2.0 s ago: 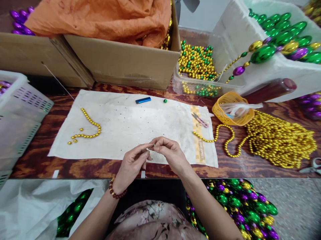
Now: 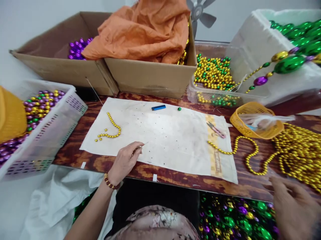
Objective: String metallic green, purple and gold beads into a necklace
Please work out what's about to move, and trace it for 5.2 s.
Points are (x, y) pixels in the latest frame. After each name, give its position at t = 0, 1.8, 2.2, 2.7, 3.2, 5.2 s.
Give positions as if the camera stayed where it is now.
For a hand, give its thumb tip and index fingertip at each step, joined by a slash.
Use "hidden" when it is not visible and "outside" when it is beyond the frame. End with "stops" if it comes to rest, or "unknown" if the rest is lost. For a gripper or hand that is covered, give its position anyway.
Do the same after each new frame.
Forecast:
long thin beading needle: (139, 147) (190, 150) (181, 142) (178, 143) (178, 142) hidden
small green bead: (179, 109) hidden (172, 119) (169, 123) (178, 133) hidden
left hand: (140, 149)/(144, 145) (176, 121)/(178, 122) (174, 117)/(176, 118) (170, 118)/(174, 121) (180, 126)/(181, 130) (114, 140)/(114, 143)
right hand: (268, 176)/(265, 178) (192, 153)/(186, 155) (189, 156)/(182, 156) (186, 158)/(180, 158) (178, 149)/(177, 144) unknown

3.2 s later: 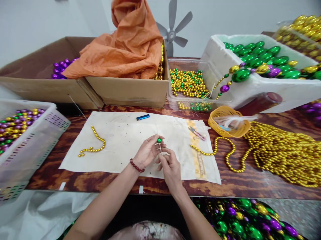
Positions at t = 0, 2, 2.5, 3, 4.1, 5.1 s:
small green bead: (159, 141) hidden (93, 156) stops
left hand: (159, 134)/(162, 138) (98, 154)/(99, 157) (69, 170)/(76, 163) (38, 201)/(46, 193) outside outside

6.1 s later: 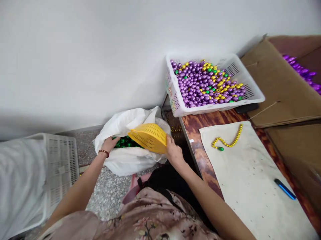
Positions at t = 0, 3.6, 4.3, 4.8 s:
yellow plastic basket: (149, 138) hidden (319, 145) outside
left hand: (118, 137)/(116, 138) (273, 170)/(279, 144) (270, 149)/(268, 135) (280, 151)/(279, 135)

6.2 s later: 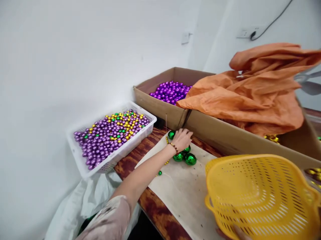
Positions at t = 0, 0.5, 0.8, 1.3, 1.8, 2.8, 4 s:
yellow plastic basket: (147, 130) (110, 127) (106, 146) (93, 199) stops
large green oval bead: (179, 157) (179, 157) (179, 157) (210, 188) (204, 165) (188, 155) (188, 155)
large green oval bead: (190, 159) (190, 159) (190, 159) (190, 159) (190, 159) (279, 183) (195, 159)
left hand: (191, 140)/(193, 135) (152, 170)/(158, 164) (132, 158)/(138, 147) (140, 129)/(142, 126) (139, 129)/(140, 131) (138, 128)/(138, 126) (130, 128)/(133, 127)

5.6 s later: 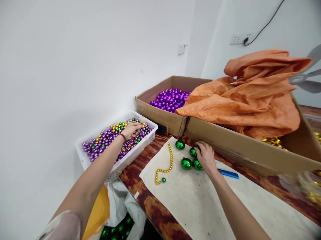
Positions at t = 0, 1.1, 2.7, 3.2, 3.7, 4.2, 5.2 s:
large green oval bead: (198, 164) (205, 162) stops
handful of small green and gold beads: hidden hidden hidden hidden hidden outside (278, 195)
left hand: (144, 126)/(143, 128) (194, 154)/(195, 154) unknown
right hand: (196, 147)/(194, 144) (237, 185)/(231, 176) outside unknown

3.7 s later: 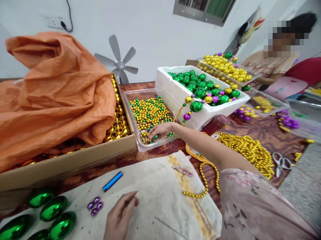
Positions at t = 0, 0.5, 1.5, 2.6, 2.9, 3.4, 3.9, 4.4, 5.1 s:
handful of small green and gold beads: hidden (158, 150) (139, 173) (137, 183) (136, 186) (138, 192) stops
left hand: (134, 199)/(135, 195) (142, 150)/(153, 149) (131, 160)/(141, 154) (132, 170)/(139, 164) (134, 174)/(138, 169) (137, 180)/(143, 175) (133, 179)/(140, 173) (133, 181)/(139, 175) (134, 182)/(140, 177)
right hand: (149, 139)/(149, 141) (146, 153)/(146, 156) (153, 129)/(154, 128) (156, 131)/(154, 132) (152, 129)/(150, 129) (150, 131)/(150, 131) (148, 170)/(147, 168) (149, 137)/(149, 140) (146, 136)/(146, 132)

